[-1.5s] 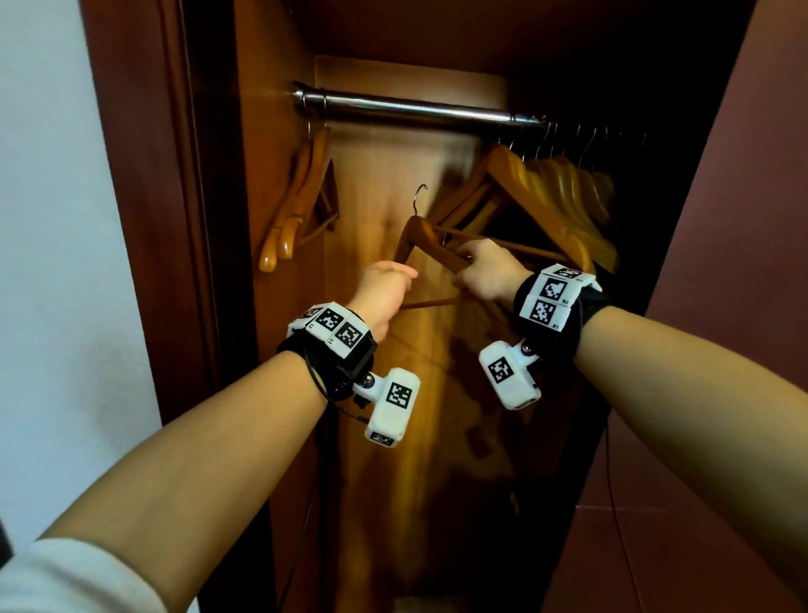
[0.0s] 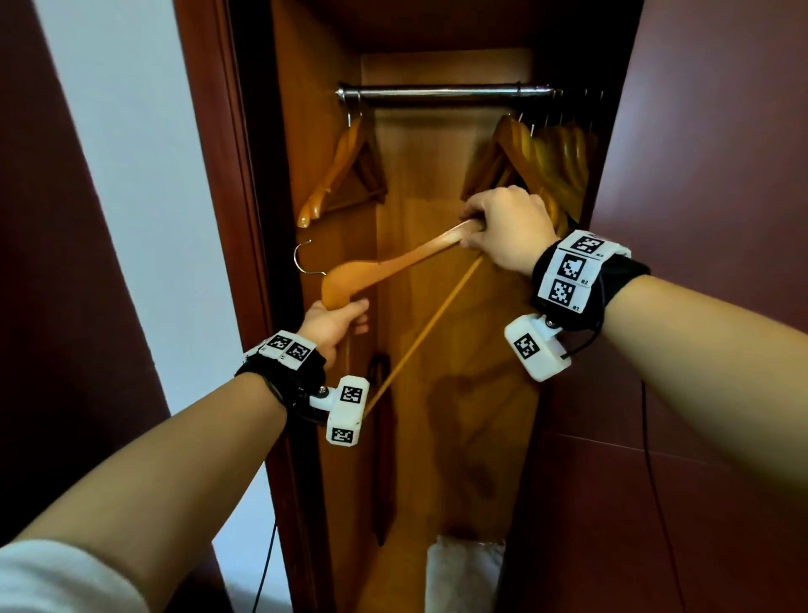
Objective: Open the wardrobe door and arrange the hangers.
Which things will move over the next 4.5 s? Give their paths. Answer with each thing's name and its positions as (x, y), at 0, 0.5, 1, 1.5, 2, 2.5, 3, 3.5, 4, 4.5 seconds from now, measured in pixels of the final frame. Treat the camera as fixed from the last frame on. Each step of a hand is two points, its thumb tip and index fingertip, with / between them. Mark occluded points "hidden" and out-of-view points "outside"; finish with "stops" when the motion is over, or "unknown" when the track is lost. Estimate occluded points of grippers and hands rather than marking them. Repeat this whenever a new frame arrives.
wooden hanger: (372, 278) (352, 242) (404, 240) (431, 221) (415, 170) (381, 150) (373, 143) (367, 150) (355, 165) (355, 165)
left hand: (369, 302)/(360, 302) (362, 262)/(350, 264) (411, 239)/(409, 228) (435, 204)/(433, 198) (405, 184)/(409, 162) (375, 166)/(367, 153) (362, 185)/(363, 154) (368, 183)/(369, 159) (436, 205)/(445, 187) (502, 230)/(516, 209)
right hand: (458, 236)/(460, 212) (431, 219)/(419, 184) (421, 281)/(420, 261) (436, 277)/(441, 258) (403, 198)/(405, 198) (369, 175)/(371, 180) (368, 179)/(358, 176) (368, 193)/(359, 190) (448, 208)/(442, 207) (526, 211)/(531, 178)

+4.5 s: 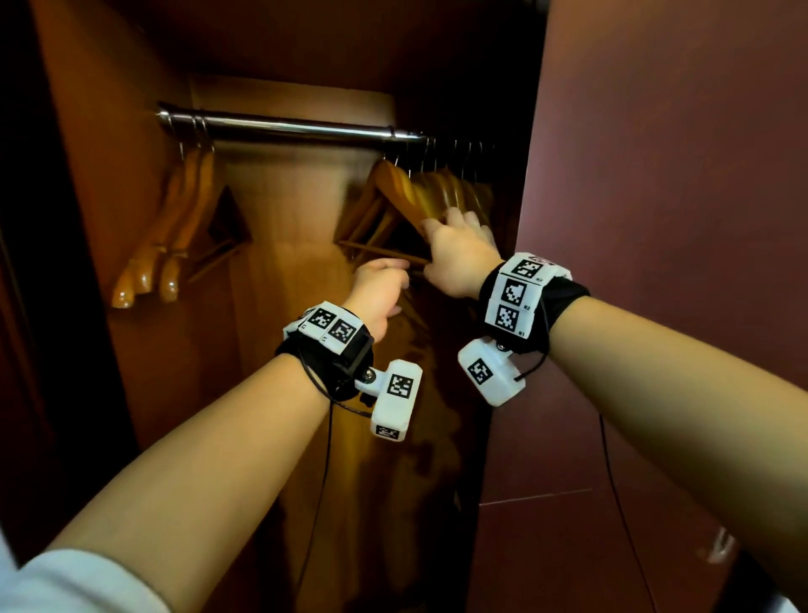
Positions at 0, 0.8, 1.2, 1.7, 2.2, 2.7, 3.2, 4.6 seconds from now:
wooden hanger: (401, 202) (390, 196) (346, 195) (305, 237) (311, 308) (310, 355) (196, 366) (270, 223)
left hand: (407, 286)/(419, 262) (368, 278)/(380, 260) (320, 274)/(333, 254) (284, 294)/(296, 274) (304, 346)/(285, 329) (289, 380)/(259, 379) (210, 406)/(182, 399) (286, 230)/(292, 212)
right hand: (431, 264)/(427, 227) (410, 227)/(418, 221) (378, 216)/(377, 226) (347, 252)/(348, 260) (379, 302)/(372, 310) (416, 335)/(400, 327) (362, 262)/(339, 237) (284, 298)/(298, 295)

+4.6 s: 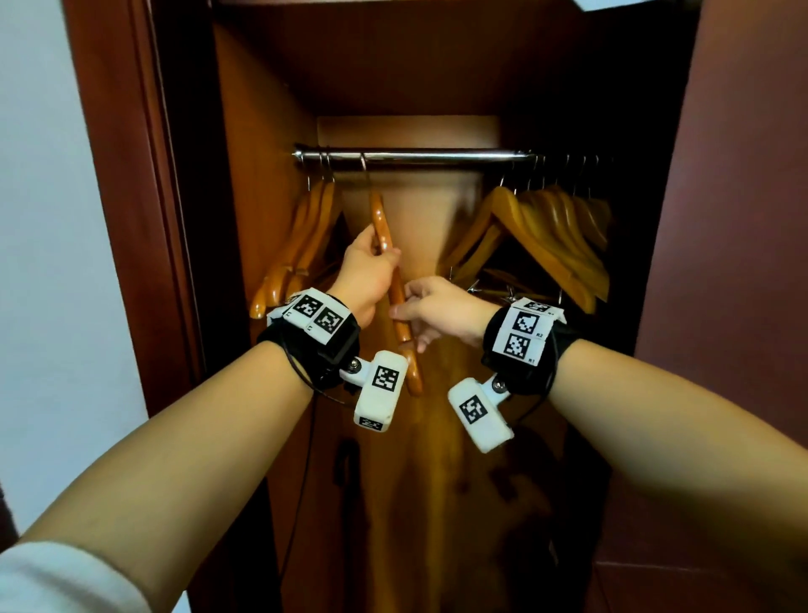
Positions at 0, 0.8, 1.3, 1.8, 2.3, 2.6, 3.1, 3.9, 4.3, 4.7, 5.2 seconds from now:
wooden hanger: (386, 246) (342, 211) (341, 220) (335, 231) stops
wooden hanger with metal clips: (511, 225) (511, 225) (511, 225) (511, 225) (510, 219) (504, 219) (492, 217) (439, 259) (421, 282) (417, 299) (366, 317)
left hand: (395, 252)/(402, 235) (350, 228)/(349, 214) (352, 245)/(353, 226) (414, 250)/(429, 227) (482, 263)/(495, 246) (463, 270)/(474, 254) (436, 267)/(447, 252) (400, 297)/(407, 281) (411, 323)/(393, 298) (412, 337)/(396, 331) (385, 365)/(372, 363)
right hand: (390, 316)/(404, 314) (352, 241)/(349, 247) (344, 249)/(343, 255) (433, 272)/(419, 265) (540, 286)/(532, 254) (542, 289)/(528, 251) (500, 259)/(512, 244) (459, 286)/(461, 284) (471, 309)/(472, 301) (524, 333)/(498, 311) (527, 275)/(490, 266)

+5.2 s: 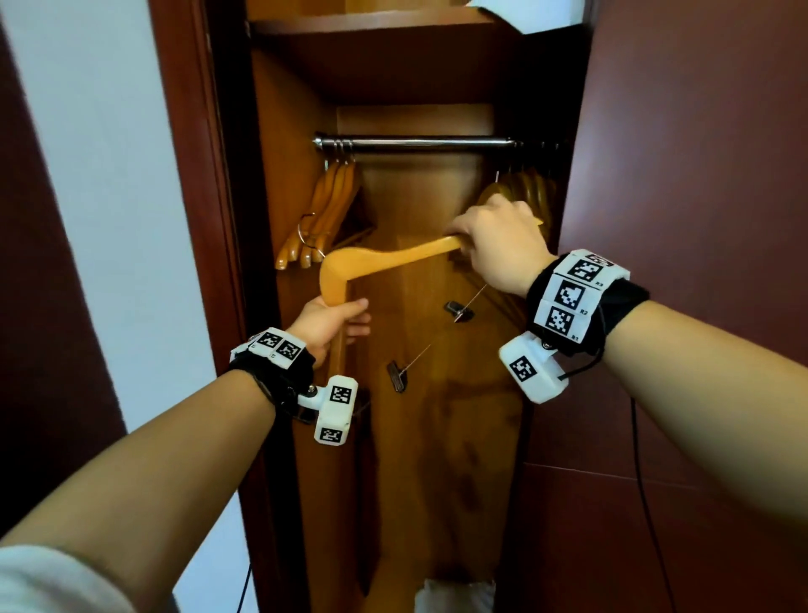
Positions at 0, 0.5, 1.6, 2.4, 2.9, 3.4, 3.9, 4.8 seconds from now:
wooden hanger: (343, 206) (343, 206) (343, 206) (333, 186) (339, 189) (347, 191) (343, 191) (340, 193)
wooden hanger with metal clips: (357, 268) (329, 247) (385, 213) (363, 204) (370, 207) (364, 194) (360, 195) (353, 195)
wide-shouldered wooden hanger: (496, 195) (496, 195) (496, 195) (496, 195) (496, 195) (491, 206) (490, 205) (477, 203)
left hand: (368, 302)/(361, 302) (336, 283)/(332, 287) (394, 224)/(397, 217) (352, 233)/(350, 197) (359, 234)/(373, 216) (367, 233)/(383, 218) (369, 238)/(383, 212) (376, 240)/(396, 221)
right hand: (464, 237)/(439, 230) (385, 246)/(369, 225) (385, 254)/(385, 254) (372, 219)/(365, 226) (421, 220)/(428, 216) (487, 248)/(499, 214) (495, 244)/(508, 211) (483, 237)/(491, 221)

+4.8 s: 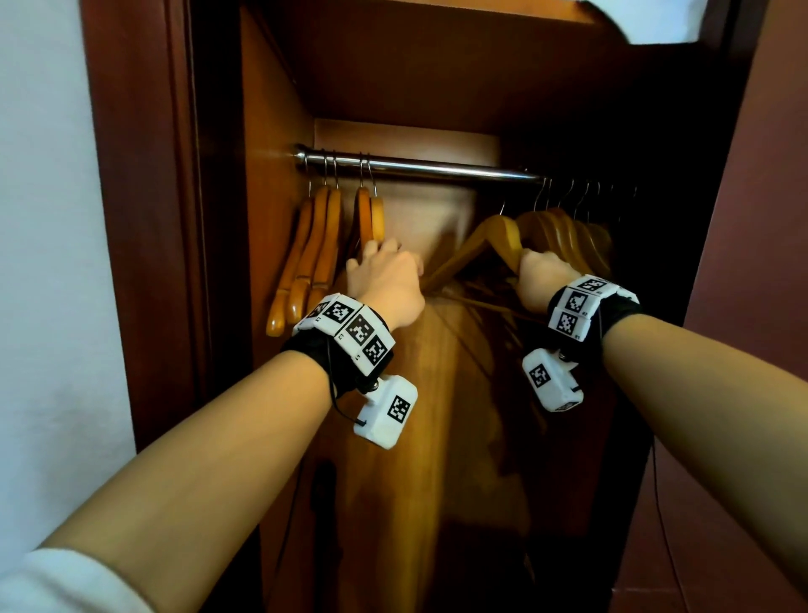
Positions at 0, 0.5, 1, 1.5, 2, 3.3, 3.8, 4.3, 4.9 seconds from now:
wooden hanger: (365, 227) (367, 225) (393, 246) (393, 246) (393, 246) (393, 246) (394, 219) (369, 220) (405, 226)
wooden hanger with metal clips: (377, 230) (380, 226) (408, 250) (408, 250) (408, 250) (408, 250) (396, 224) (375, 227) (411, 232)
wide-shouldered wooden hanger: (500, 244) (472, 246) (463, 304) (457, 324) (414, 305) (497, 258) (458, 254) (430, 246) (439, 259)
left hand: (404, 291)/(426, 265) (404, 292)/(417, 269) (442, 333)/(438, 280) (434, 399)/(403, 367) (420, 417)/(405, 415) (518, 284)/(503, 282) (414, 290)/(389, 238) (364, 314)/(356, 262) (411, 303)/(409, 277)
right hand: (524, 287)/(527, 267) (507, 284)/(497, 275) (514, 333)/(506, 328) (592, 359)/(564, 355) (571, 289)/(534, 266) (508, 338)/(500, 313) (465, 286)/(461, 287) (431, 267)/(426, 275) (474, 272)/(479, 266)

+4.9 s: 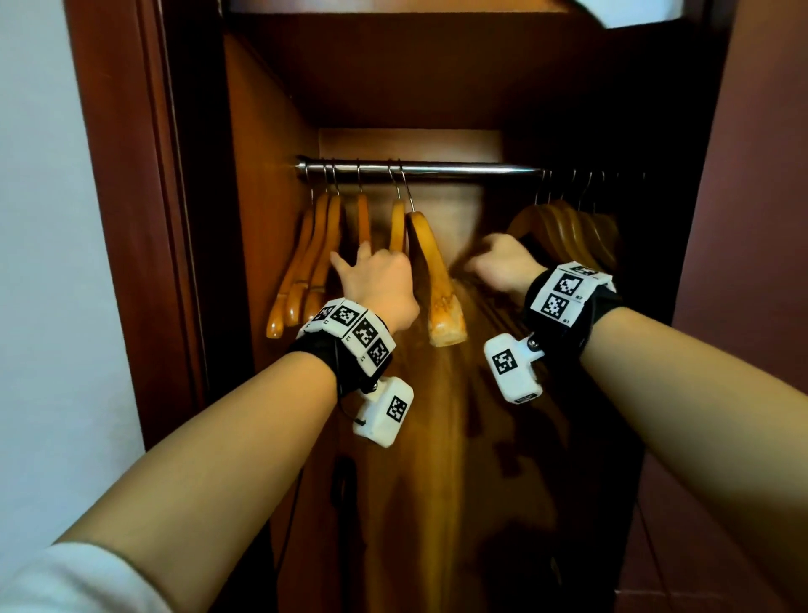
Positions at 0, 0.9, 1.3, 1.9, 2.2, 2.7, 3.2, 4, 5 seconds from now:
wooden hanger: (364, 231) (345, 242) (345, 242) (345, 242) (345, 242) (345, 242) (345, 242) (345, 242) hidden
wooden hanger with metal clips: (396, 234) (397, 231) (401, 235) (402, 250) (402, 250) (402, 250) (402, 250) (402, 250) hidden
dark wooden hanger: (532, 227) (492, 236) (466, 234) (471, 236) (471, 235) (461, 236) (444, 237) (512, 250) hidden
wooden hanger: hidden (550, 232) (550, 232) (533, 233) (529, 235) (490, 242) (500, 244) (500, 244) hidden
wooden hanger: hidden hidden hidden (556, 226) (549, 227) (506, 234) (525, 233) (604, 217) hidden
left hand: (400, 303)/(399, 278) (441, 276)/(448, 252) (463, 282)/(462, 260) (508, 309)/(515, 274) (503, 328)/(515, 278) (485, 315)/(499, 275) (475, 308)/(491, 273) (600, 324)/(584, 289) outside
right hand: (464, 271)/(472, 264) (496, 286)/(495, 281) (466, 263)/(480, 269) (535, 280)/(560, 271) (522, 296)/(545, 271) (500, 298)/(502, 254) (522, 275)/(519, 251) (586, 279)/(559, 244) outside

